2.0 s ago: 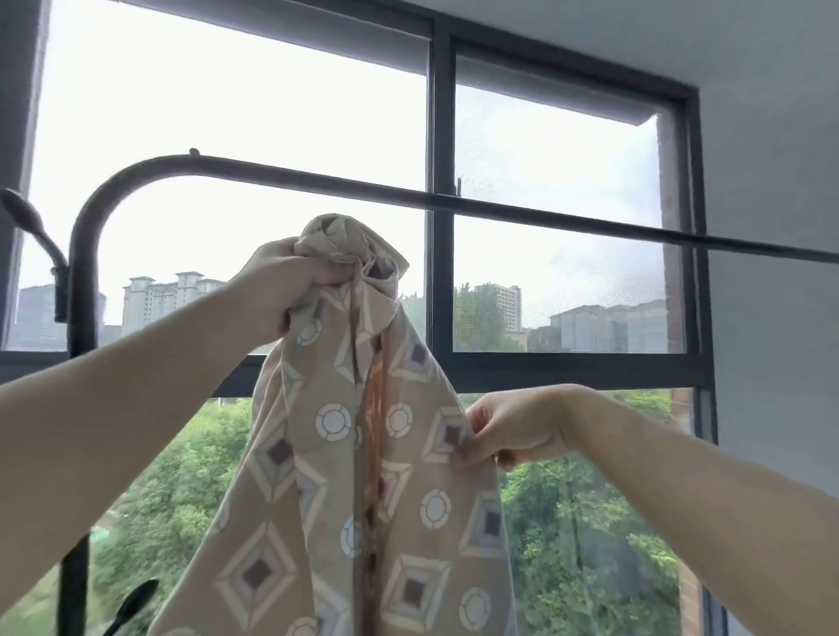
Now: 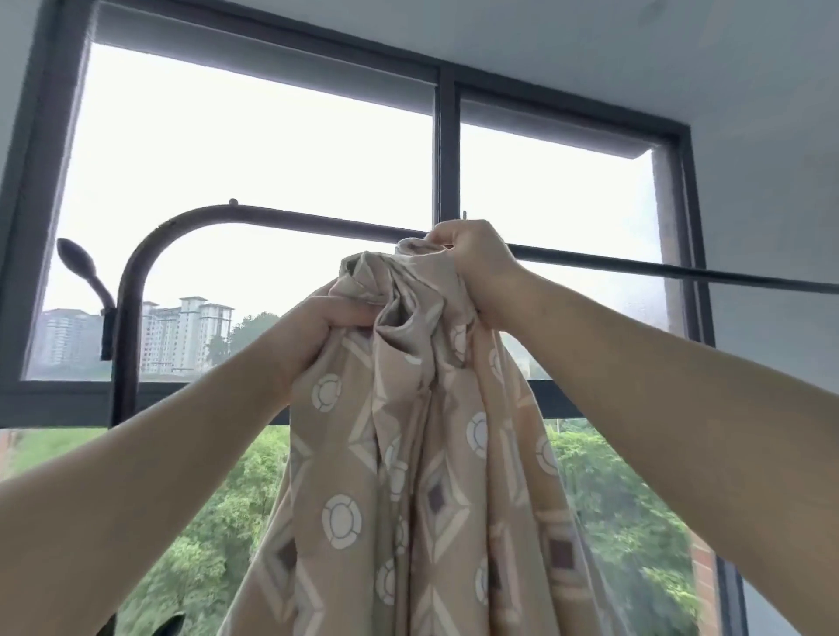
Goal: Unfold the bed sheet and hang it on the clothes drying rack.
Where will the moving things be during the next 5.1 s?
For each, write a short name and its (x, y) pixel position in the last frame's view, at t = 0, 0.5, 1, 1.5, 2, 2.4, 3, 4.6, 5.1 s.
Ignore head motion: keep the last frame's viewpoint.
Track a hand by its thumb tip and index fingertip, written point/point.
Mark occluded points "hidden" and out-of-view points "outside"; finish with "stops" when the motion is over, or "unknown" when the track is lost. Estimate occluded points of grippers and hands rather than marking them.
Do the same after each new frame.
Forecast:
beige patterned bed sheet: (413, 459) (363, 454) (404, 463) (411, 479) (412, 455) (406, 469) (397, 448) (383, 307) (373, 326)
right hand: (415, 249)/(422, 256) (439, 408)/(435, 406) (517, 307)/(525, 325) (412, 300)/(421, 316) (502, 255)/(502, 269) (397, 275)/(397, 278) (478, 279)/(474, 275) (387, 265)/(406, 147) unknown

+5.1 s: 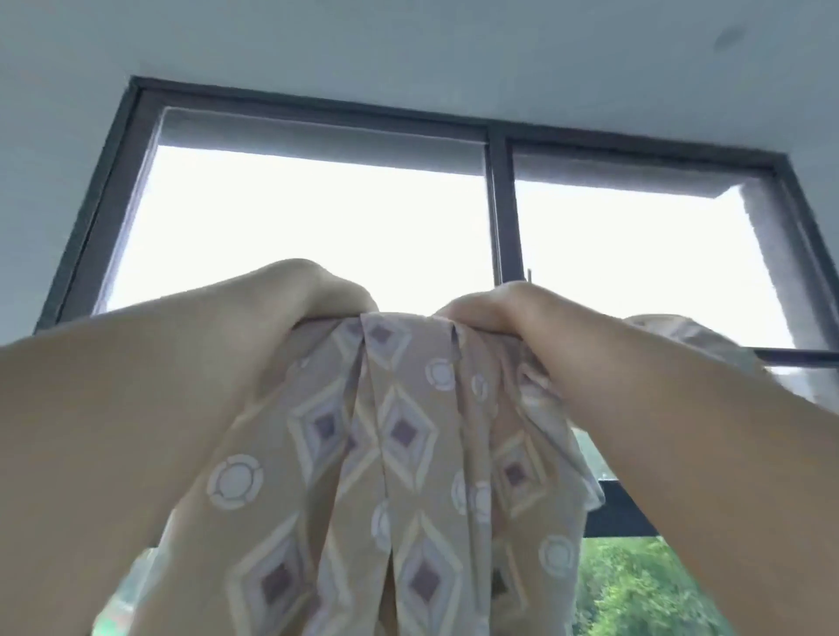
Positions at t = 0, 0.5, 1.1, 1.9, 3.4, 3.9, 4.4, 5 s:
beige patterned bed sheet: (444, 464) (429, 467) (456, 482) (475, 492) outside (439, 456) (427, 493) (445, 613)

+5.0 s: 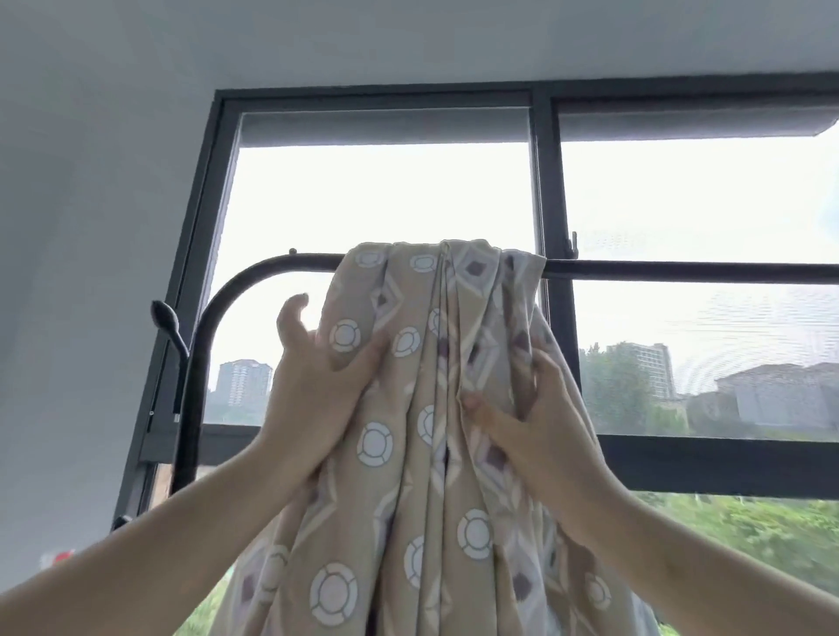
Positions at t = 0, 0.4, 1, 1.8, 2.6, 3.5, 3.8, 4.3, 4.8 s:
beige patterned bed sheet: (426, 452) (436, 430) (479, 390) (467, 413) (471, 434) (505, 413) (502, 442) (503, 397) (513, 421)
left hand: (391, 325)/(321, 286) (423, 222)/(433, 248) (446, 251)/(437, 264) (442, 231)/(429, 258) (462, 267)/(464, 282) (451, 225)/(434, 255) (469, 290)/(428, 265) (465, 172)/(478, 205) (479, 254)/(464, 289)
right hand: (457, 391)/(488, 357) (473, 288)/(461, 296) (543, 252)/(545, 269) (559, 248)/(548, 253) (510, 300)/(505, 303) (559, 226)/(572, 271) (552, 302)/(577, 272) (550, 201)/(545, 222) (561, 234)/(572, 275)

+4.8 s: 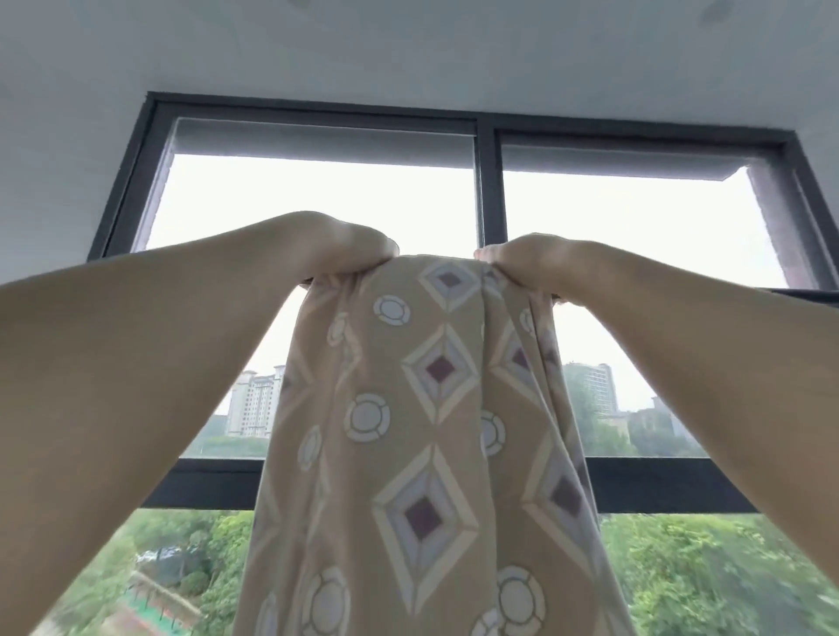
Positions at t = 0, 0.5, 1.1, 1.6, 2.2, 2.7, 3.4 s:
beige patterned bed sheet: (426, 452) (425, 496) (422, 482) (411, 417) (388, 428) (313, 438) (250, 465)
left hand: (394, 271)/(378, 308) (396, 279)/(379, 268) (378, 261)/(384, 292) (183, 205)/(221, 215) (250, 212)/(249, 186) (125, 193)/(137, 206) outside
right hand: (478, 253)/(489, 296) (508, 269)/(506, 251) (462, 284)/(457, 319) (522, 230)/(531, 241) (337, 256)/(367, 258) (363, 273)/(379, 266) (263, 282)/(288, 263)

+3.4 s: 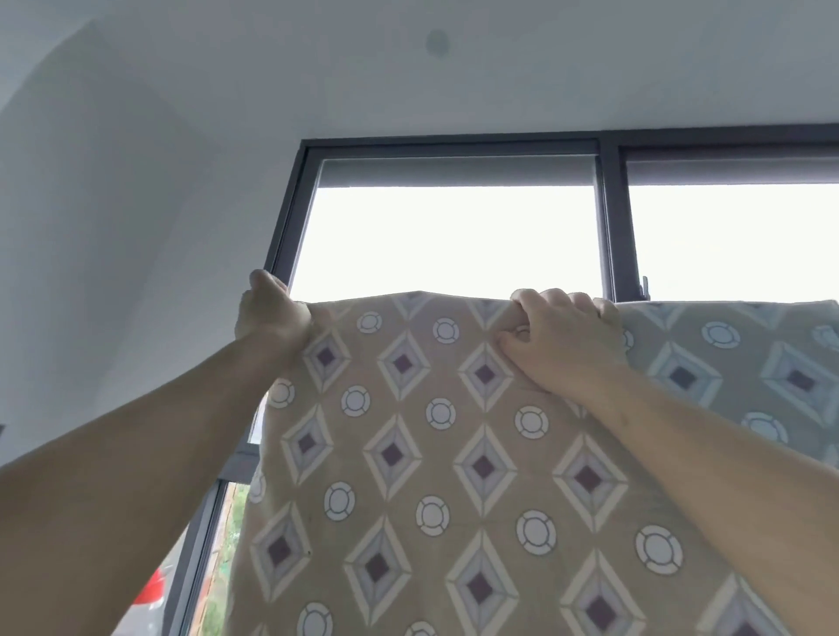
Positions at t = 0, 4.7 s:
beige patterned bed sheet: (492, 472) outside
left hand: (295, 304)/(283, 293) outside
right hand: (505, 322)/(513, 304) outside

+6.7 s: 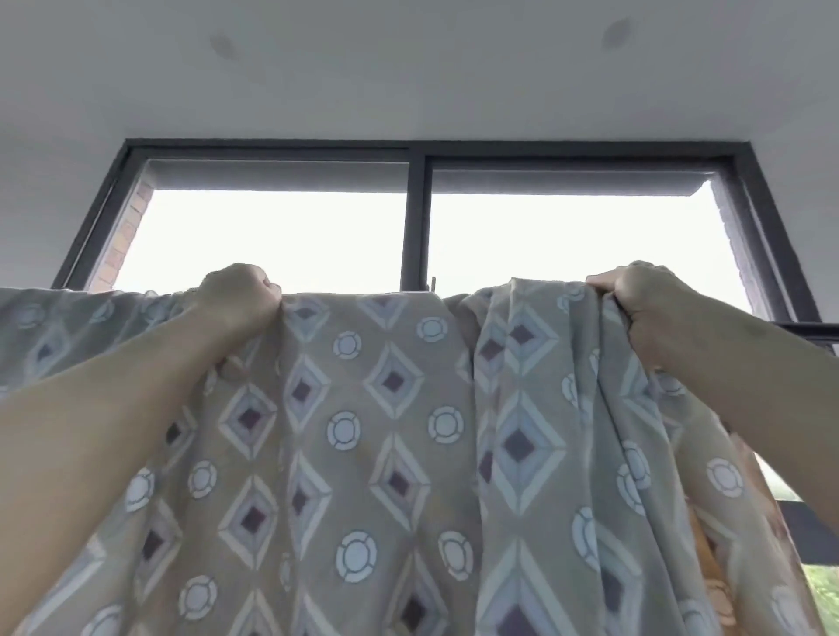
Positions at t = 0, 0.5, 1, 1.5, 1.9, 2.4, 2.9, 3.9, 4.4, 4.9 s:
beige patterned bed sheet: (400, 466) (405, 468) (379, 470) (413, 438) (425, 462) (401, 481) (402, 470) (375, 467) (388, 450) (384, 446)
left hand: (273, 280)/(268, 294) (370, 280)/(368, 296) (383, 283)/(383, 296) (412, 166)/(418, 176) (419, 280)/(409, 300) (471, 293)/(462, 305) (491, 276)/(473, 302) (464, 269)/(441, 304) (480, 267)/(448, 307) (446, 258)/(438, 302)
right hand: (581, 288)/(574, 298) (539, 301)/(551, 304) (480, 340)/(494, 339) (569, 262)/(567, 254) (585, 300)/(609, 296) (565, 297)/(564, 303) (558, 297)/(557, 312) (545, 275)/(539, 297) (508, 264)/(548, 290) (528, 281)/(559, 296)

